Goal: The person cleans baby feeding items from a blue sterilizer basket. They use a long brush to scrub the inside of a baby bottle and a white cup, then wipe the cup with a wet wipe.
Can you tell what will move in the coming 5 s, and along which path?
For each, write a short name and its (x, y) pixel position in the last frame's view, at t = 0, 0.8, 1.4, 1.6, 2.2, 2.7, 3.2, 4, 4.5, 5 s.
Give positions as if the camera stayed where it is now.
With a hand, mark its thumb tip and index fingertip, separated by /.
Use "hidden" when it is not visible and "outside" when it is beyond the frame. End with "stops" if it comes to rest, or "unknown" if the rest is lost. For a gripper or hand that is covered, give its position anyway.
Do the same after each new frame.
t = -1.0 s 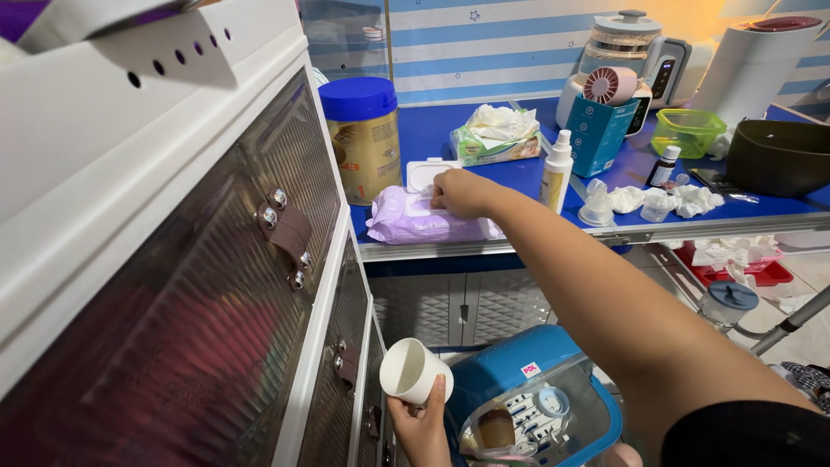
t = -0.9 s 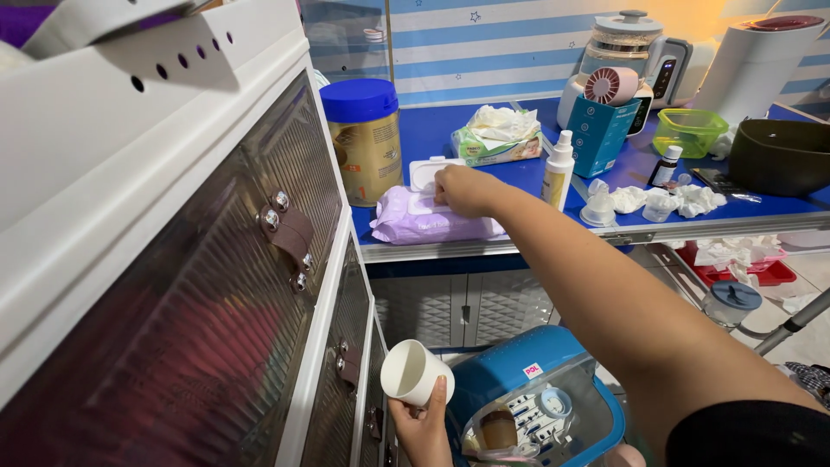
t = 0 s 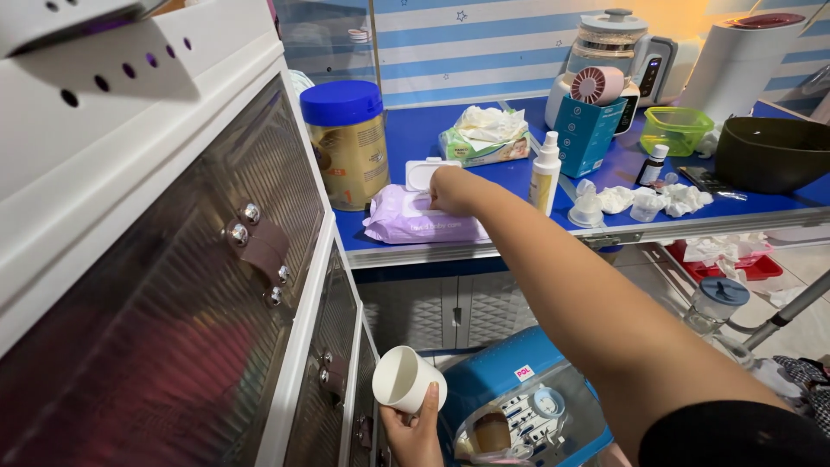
white cup: (409, 381) (410, 380) (410, 380) (408, 380) (410, 378) (459, 398) (553, 448) (588, 465) outside (614, 465)
white wet wipe: hidden (429, 177) (464, 94) (460, 122) (451, 217) (467, 273) (622, 441) (624, 436) outside (646, 431)
left hand: (434, 388)/(395, 380) (434, 388)/(396, 379) (435, 388)/(398, 378) (432, 387)/(394, 379) (434, 384)/(400, 378) (469, 434)/(427, 351) (541, 461)/(536, 416) outside outside/(585, 438) outside/(579, 441)
right hand: (429, 211)/(441, 211) (430, 156)/(437, 164) (474, 55)/(498, 26) (500, 50)/(492, 65) (439, 162)/(436, 174) (476, 235)/(484, 251) (632, 441)/(614, 430) outside outside/(639, 458) (646, 459)/outside

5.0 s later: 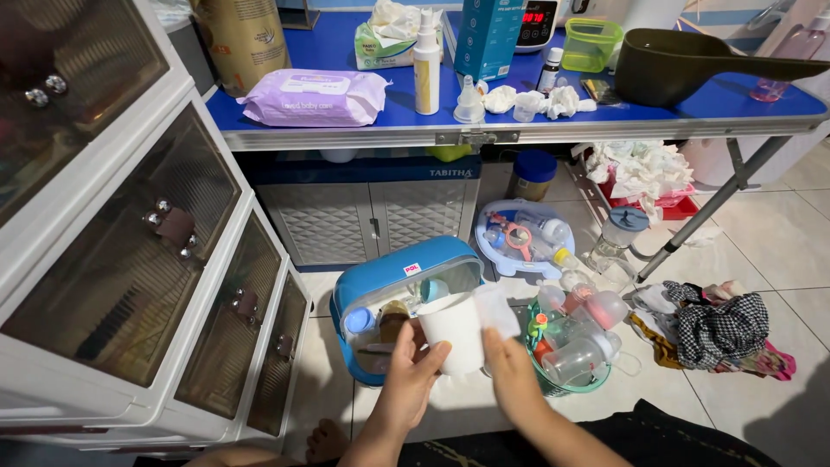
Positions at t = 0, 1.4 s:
white wet wipe: (495, 313) (500, 346)
right hand: (489, 334)/(493, 366) (495, 344)/(469, 347)

